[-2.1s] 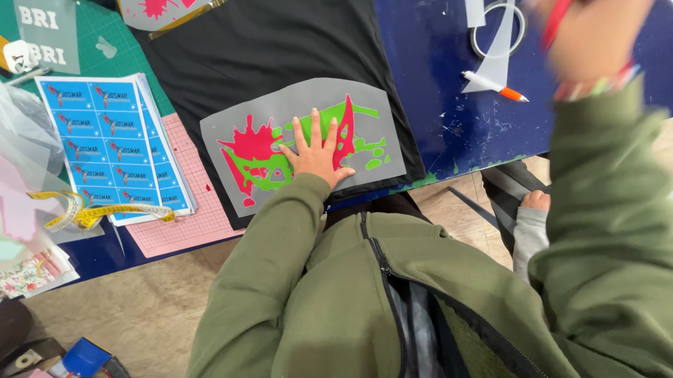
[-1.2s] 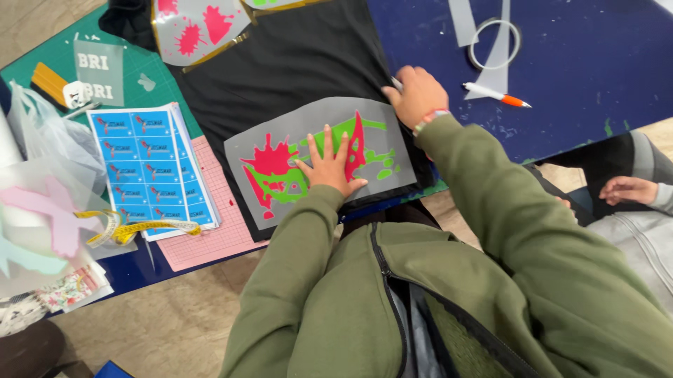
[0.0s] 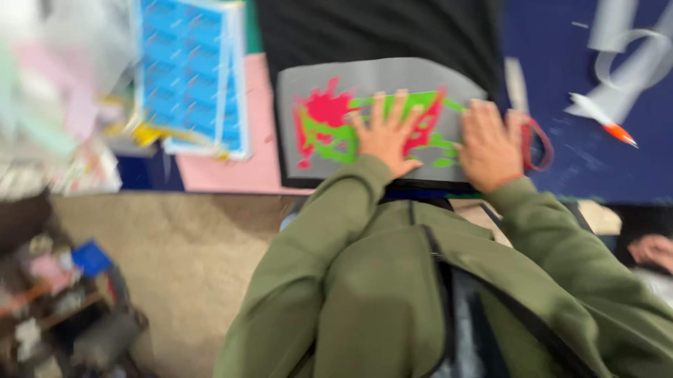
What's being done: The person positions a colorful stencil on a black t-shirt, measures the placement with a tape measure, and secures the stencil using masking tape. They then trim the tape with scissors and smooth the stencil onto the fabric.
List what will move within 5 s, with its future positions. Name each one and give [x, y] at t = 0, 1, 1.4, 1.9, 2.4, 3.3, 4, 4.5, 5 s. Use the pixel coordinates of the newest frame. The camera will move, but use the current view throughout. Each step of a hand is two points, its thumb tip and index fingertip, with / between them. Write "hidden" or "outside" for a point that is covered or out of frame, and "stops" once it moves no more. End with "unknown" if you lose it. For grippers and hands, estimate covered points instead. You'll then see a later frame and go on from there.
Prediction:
roll of amber tape: [633, 60] [633, 60] [633, 60] [633, 60] [633, 60] outside [568, 244] [458, 243] [409, 267]
pink and green stencil sheet with mask design: [376, 118] [379, 127] [376, 127] [374, 138] [383, 139] [390, 151] [393, 186] stops
left hand: [417, 166]/[416, 105] [296, 120]/[278, 104] [270, 110]/[263, 112] [282, 122]/[271, 119] [384, 141]/[376, 121] [444, 185]/[450, 165] [552, 248]/[579, 199] [409, 282]/[439, 261] [389, 278]/[415, 254]
right hand: [457, 148]/[466, 113] [455, 149]/[464, 115] [457, 151]/[466, 115] [464, 157]/[473, 121] [616, 144]/[625, 138] outside [628, 268]/[642, 262] [486, 231]/[487, 203] [435, 281]/[431, 277]

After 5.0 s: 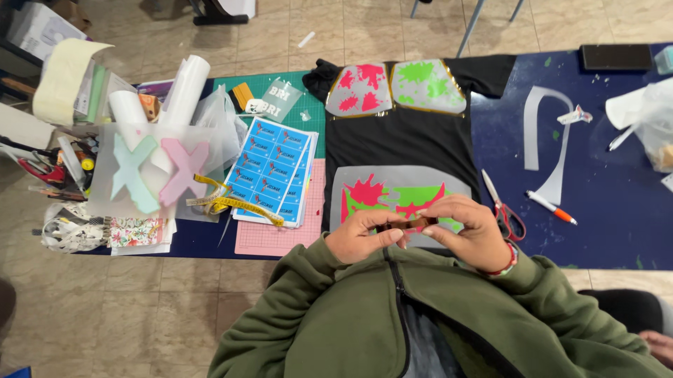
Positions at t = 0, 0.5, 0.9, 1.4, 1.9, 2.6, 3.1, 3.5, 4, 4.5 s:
roll of amber tape: [410, 224] [405, 217] [411, 218] [414, 222] [410, 221] [414, 223] [412, 224] [412, 218] [454, 223] [517, 251]
strip of amber tape: hidden hidden hidden hidden hidden hidden hidden [389, 194] [401, 206] [439, 217]
left hand: [398, 234]/[412, 224] [396, 221]/[406, 211] [393, 219]/[400, 211] [399, 226]/[405, 212] [396, 218]/[403, 209] [396, 221]/[402, 212] [399, 218]/[400, 211] [379, 191]/[387, 189] [372, 192]/[379, 193] [393, 190]/[396, 192]
right hand: [427, 231]/[424, 213] [409, 228]/[419, 210] [418, 224]/[422, 214] [418, 228]/[423, 218] [412, 229]/[417, 218] [409, 226]/[419, 223] [408, 225]/[418, 223] [415, 236]/[427, 231] [446, 270]/[448, 253] [519, 299]/[514, 284]

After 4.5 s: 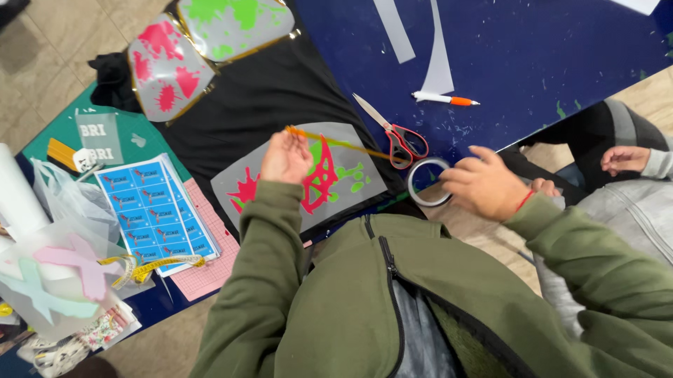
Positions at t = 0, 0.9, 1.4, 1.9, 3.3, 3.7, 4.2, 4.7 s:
red-handled scissors: [391, 131] [391, 131] [395, 116] [437, 178] [423, 144] [412, 134] [414, 121] [414, 121]
roll of amber tape: [430, 182] [478, 129] [464, 116] stops
strip of amber tape: [347, 146] [357, 101] [381, 99] [387, 89] [353, 121] [256, 150] [194, 246] [248, 250]
left hand: [287, 132]/[292, 133] [264, 84]/[274, 85] [313, 66]/[323, 67] [300, 78]/[311, 73] [263, 136]/[270, 132] [203, 152]/[213, 149] [167, 252]/[180, 241] [177, 350]/[190, 340]
right hand: [456, 202]/[448, 189] [494, 145]/[483, 135] [405, 152]/[418, 132] [442, 213]/[427, 192] [429, 150]/[412, 158] [406, 158]/[426, 136] [379, 162]/[384, 154] [286, 168]/[283, 174]

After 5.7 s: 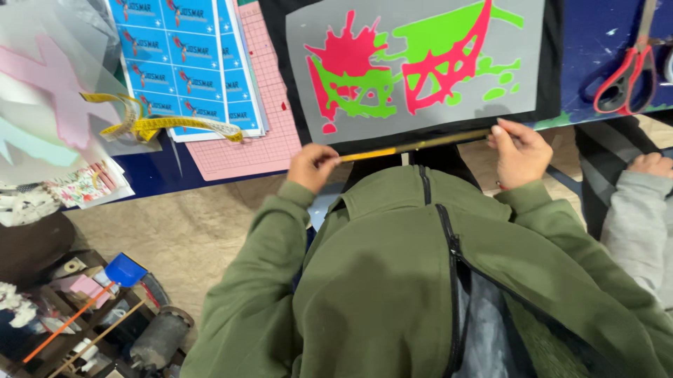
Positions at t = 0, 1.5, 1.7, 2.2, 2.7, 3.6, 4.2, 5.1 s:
strip of amber tape: [414, 146] [411, 146] [410, 146] [410, 145] [410, 145] [406, 145] [426, 149] [434, 141]
left hand: [337, 160]/[335, 154] [333, 163]/[332, 153] [334, 164]/[333, 154] [337, 168]/[337, 145] [340, 172]/[341, 141] [337, 159]/[336, 141] [344, 163]/[345, 151] [347, 178]/[350, 174]
right hand: [498, 129]/[501, 122] [490, 132]/[494, 128] [491, 131]/[494, 127] [486, 134]/[487, 132] [482, 133]/[484, 129] [485, 132]/[488, 128] [508, 137]/[511, 134] [530, 106]/[530, 94]

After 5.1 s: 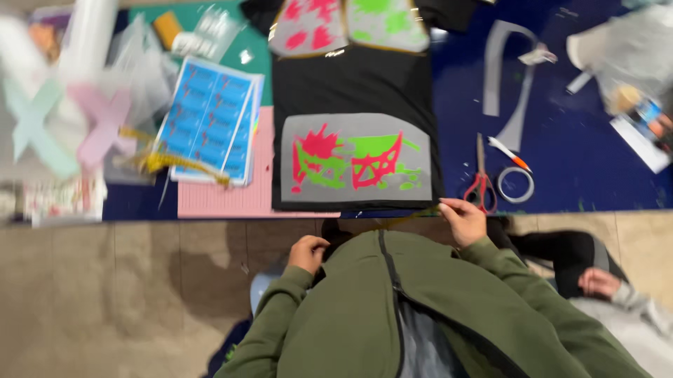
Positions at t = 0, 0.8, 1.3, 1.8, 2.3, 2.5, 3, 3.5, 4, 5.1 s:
strip of amber tape: [387, 224] [363, 236] [353, 234] [355, 229] [349, 238] [355, 237] [359, 233] [360, 227] stops
left hand: [320, 248]/[323, 244] [312, 309]/[311, 302] [315, 322]/[315, 315] [319, 314]/[317, 309] [309, 291]/[306, 288] [307, 283]/[305, 281] [305, 268]/[305, 266] [306, 261]/[306, 257] stops
right hand: [444, 206]/[443, 200] [387, 205]/[388, 202] [368, 199]/[371, 198] [374, 193]/[375, 191] [386, 191]/[386, 188] [395, 196]/[394, 193] [408, 199]/[408, 196] [412, 196]/[412, 193] [412, 195]/[412, 192] [408, 191]/[409, 189]

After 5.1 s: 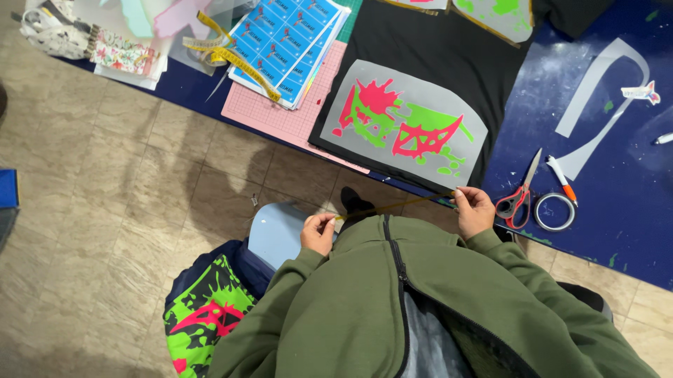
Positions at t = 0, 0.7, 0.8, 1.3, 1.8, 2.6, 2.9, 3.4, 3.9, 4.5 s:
strip of amber tape: [395, 206] [391, 208] [389, 207] [376, 212] [371, 220] [379, 224] [383, 218] [389, 210] [393, 195] [401, 189]
left hand: [332, 220]/[332, 216] [331, 229]/[329, 224] [330, 231]/[328, 227] [326, 249]/[325, 243] [327, 257]/[325, 252] [330, 259]/[328, 255] [327, 247]/[319, 240] [323, 227]/[318, 220] [323, 206]/[320, 203] [334, 179]/[331, 176]
right hand: [459, 192]/[459, 190] [446, 182]/[448, 179] [439, 178]/[441, 175] [420, 177]/[422, 175] [413, 185]/[415, 181] [420, 187]/[421, 184] [434, 188]/[435, 185] [450, 195]/[451, 187] [457, 189]/[459, 187] [466, 195]/[467, 192]

